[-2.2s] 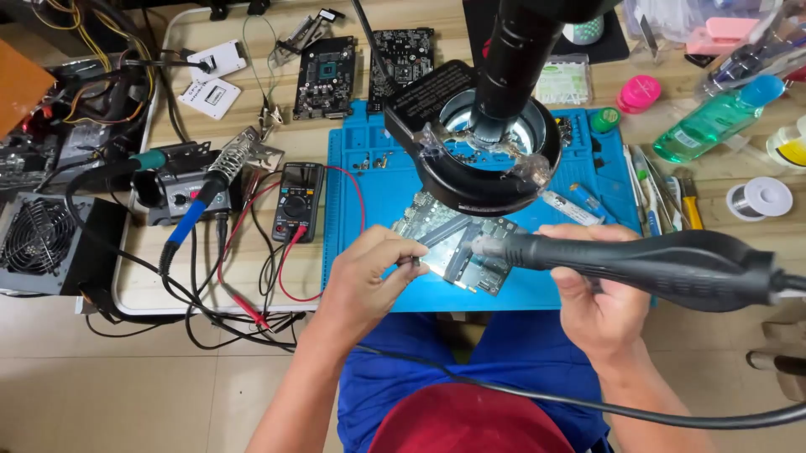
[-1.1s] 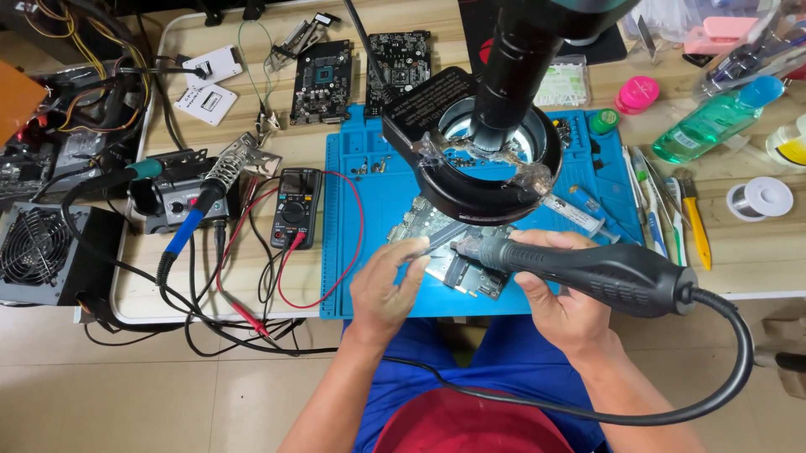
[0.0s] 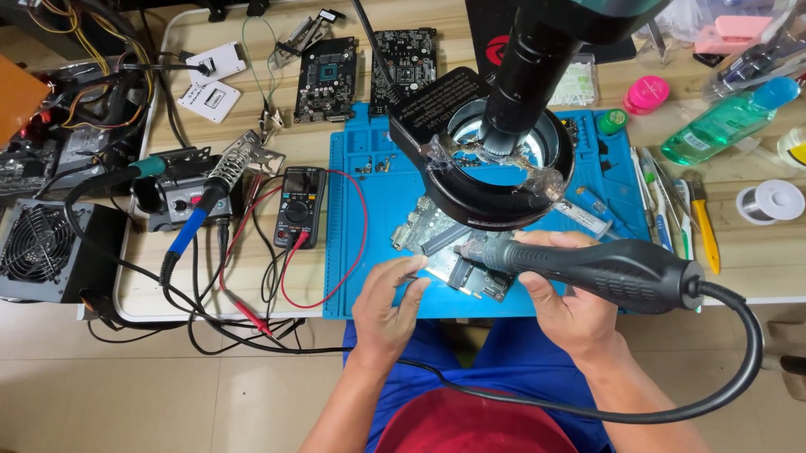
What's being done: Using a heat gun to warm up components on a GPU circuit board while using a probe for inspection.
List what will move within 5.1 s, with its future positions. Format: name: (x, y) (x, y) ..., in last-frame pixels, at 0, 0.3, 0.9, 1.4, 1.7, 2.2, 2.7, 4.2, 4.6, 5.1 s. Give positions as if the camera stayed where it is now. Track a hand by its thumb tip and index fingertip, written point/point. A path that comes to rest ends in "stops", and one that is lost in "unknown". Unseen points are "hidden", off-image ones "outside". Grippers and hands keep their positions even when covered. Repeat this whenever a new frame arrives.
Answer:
black hot air gun: (594, 271) (595, 272) (604, 276) (601, 278) (596, 283) (578, 292) (573, 271) (580, 261) (582, 311) (583, 329)
black tweezers: (409, 277) (401, 276) (420, 248) (420, 231) (428, 216) (422, 220) (397, 202) (394, 197) (369, 223) (340, 235)
left hand: (424, 278)/(420, 260) (416, 274)/(415, 258) (431, 248)/(430, 235) (437, 229)/(438, 219) (440, 220)/(443, 217) (439, 224)/(440, 220) (402, 207)/(405, 196) (399, 206)/(392, 184) (370, 236)/(364, 207) (243, 346)/(271, 328)
right hand: (526, 272)/(553, 238) (525, 274)/(552, 240) (531, 276)/(561, 243) (526, 276)/(558, 243) (521, 278)/(556, 246) (506, 282)/(544, 251) (514, 279)/(519, 244) (507, 273)/(532, 232) (536, 305)/(584, 275) (552, 340)/(599, 305)

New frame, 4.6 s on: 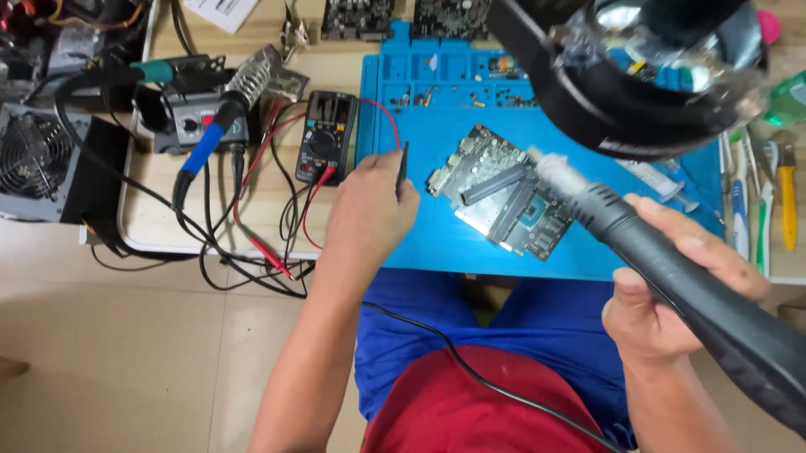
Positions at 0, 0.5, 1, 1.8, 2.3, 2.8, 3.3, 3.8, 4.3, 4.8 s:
black hot air gun: (686, 289) (679, 310) (661, 297) (660, 308) (662, 305) (662, 305) (660, 306) (655, 301) (658, 300) (674, 275)
black tweezers: (403, 169) (377, 177) stops
left hand: (405, 183)/(398, 149) (269, 295)/(300, 277) (188, 139)/(173, 121) (191, 128)/(179, 116) (189, 125)/(181, 124) (188, 125)/(182, 123) (188, 133)/(177, 129) (187, 129)/(180, 125) (188, 129)/(182, 126) (198, 281)/(234, 278)
right hand: (624, 276)/(692, 246) (636, 319)/(704, 283) (637, 332)/(700, 294) (635, 338)/(694, 297) (634, 332)/(697, 292) (636, 333)/(697, 293) (635, 336)/(697, 293) (631, 330)/(692, 291) (633, 328)/(694, 288) (656, 304)/(719, 254)

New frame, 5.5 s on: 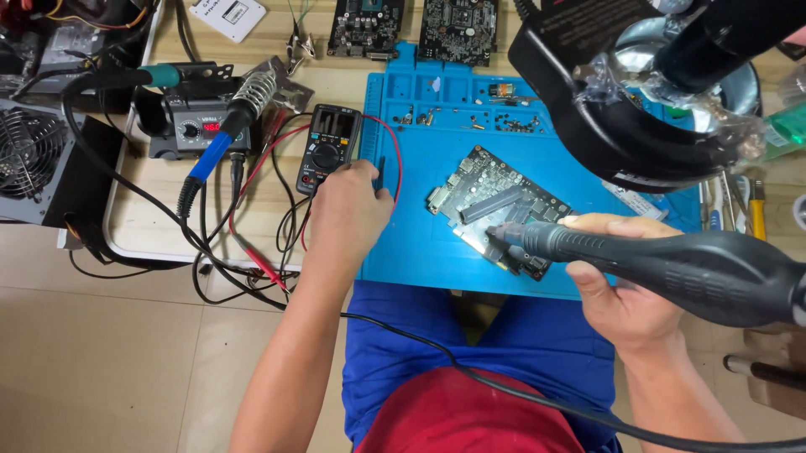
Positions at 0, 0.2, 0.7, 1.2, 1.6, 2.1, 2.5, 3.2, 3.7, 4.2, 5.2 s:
black hot air gun: (667, 264) (664, 261) (660, 253) (652, 252) (656, 243) (655, 242) (666, 238) (649, 258) (692, 247) (664, 243) (655, 252)
black tweezers: (380, 174) (376, 177) (441, 213) (458, 200) (467, 206) (466, 203) (455, 203) (442, 191) (450, 198) (457, 202) (454, 192)
left hand: (379, 191)/(372, 176) (368, 200)/(345, 210) (442, 218)/(445, 193) (473, 199)/(477, 186) (471, 215)/(474, 193) (468, 211)/(463, 197) (460, 210)/(453, 197) (442, 198)/(443, 188) (462, 201)/(466, 190) (469, 207)/(467, 189) (457, 203)/(455, 169)
right hand: (576, 269)/(618, 226) (577, 267)/(618, 227) (579, 257)/(614, 220) (558, 251)/(598, 213) (584, 246)/(581, 227) (592, 248)/(582, 231) (599, 246)/(590, 238) (581, 259)/(576, 237) (608, 246)/(604, 225) (581, 243)/(607, 225) (565, 243)/(592, 222)

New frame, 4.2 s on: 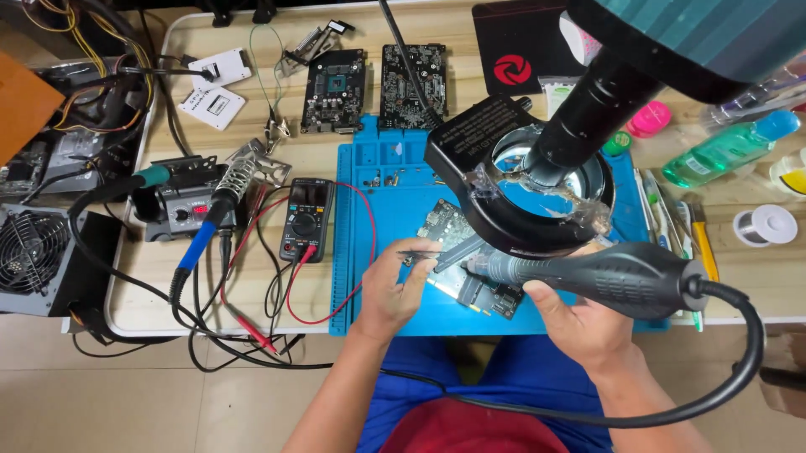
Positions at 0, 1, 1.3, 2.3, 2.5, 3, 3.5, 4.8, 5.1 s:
black hot air gun: (597, 277) (591, 285) (594, 286) (597, 285) (596, 284) (586, 285) (587, 283) (589, 289) (587, 290)
black tweezers: (419, 255) (415, 248) (349, 241) (332, 230) (323, 229) (373, 267) (378, 262) stops
left hand: (432, 257)/(429, 241) (423, 254)/(416, 225) (356, 250)/(361, 225) (338, 244)/(329, 246) (339, 248)/(323, 246) (369, 260)/(383, 264) (388, 264)/(384, 259) stops
right hand: (529, 283)/(549, 264) (515, 284)/(536, 263) (527, 296)/(539, 279) (524, 286)/(542, 266) (525, 286)/(543, 264) (525, 293)/(532, 276) (525, 293)/(531, 272) stops

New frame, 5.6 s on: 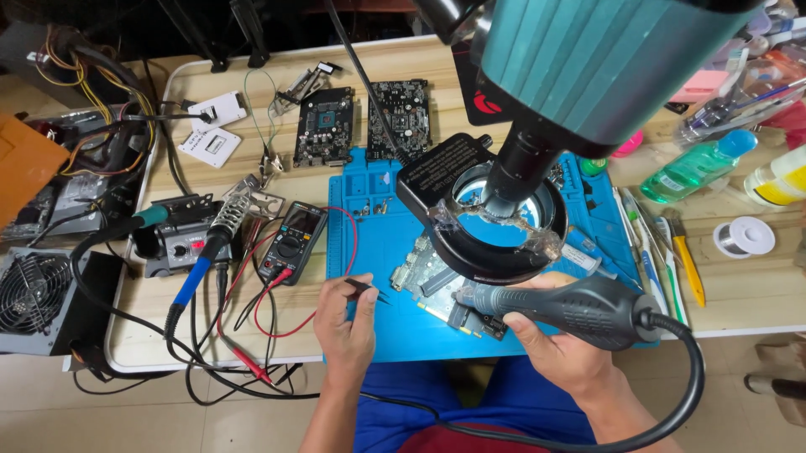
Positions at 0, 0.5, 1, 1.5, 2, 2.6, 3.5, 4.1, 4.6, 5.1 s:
right hand: (509, 318)/(509, 292) (504, 317)/(502, 290) (506, 315)/(510, 289) (506, 315)/(507, 294) (506, 314)/(510, 293) (505, 313)/(507, 296) (505, 314)/(509, 295) (494, 311)/(519, 274) (491, 314)/(514, 280) (499, 318)/(498, 290)

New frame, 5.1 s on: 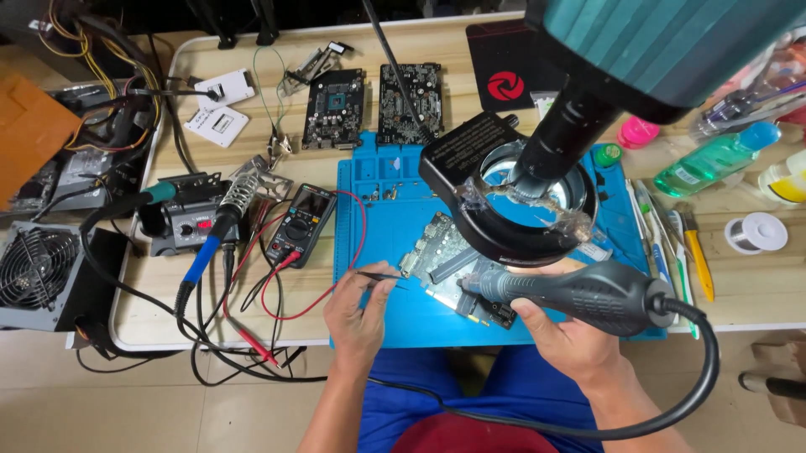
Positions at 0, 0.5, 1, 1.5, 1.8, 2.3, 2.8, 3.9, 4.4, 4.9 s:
right hand: (515, 303)/(514, 276) (517, 303)/(514, 277) (515, 301)/(514, 275) (514, 303)/(514, 276) (514, 303)/(514, 276) (517, 302)/(515, 275) (517, 303)/(518, 275) (513, 295)/(537, 263) stops

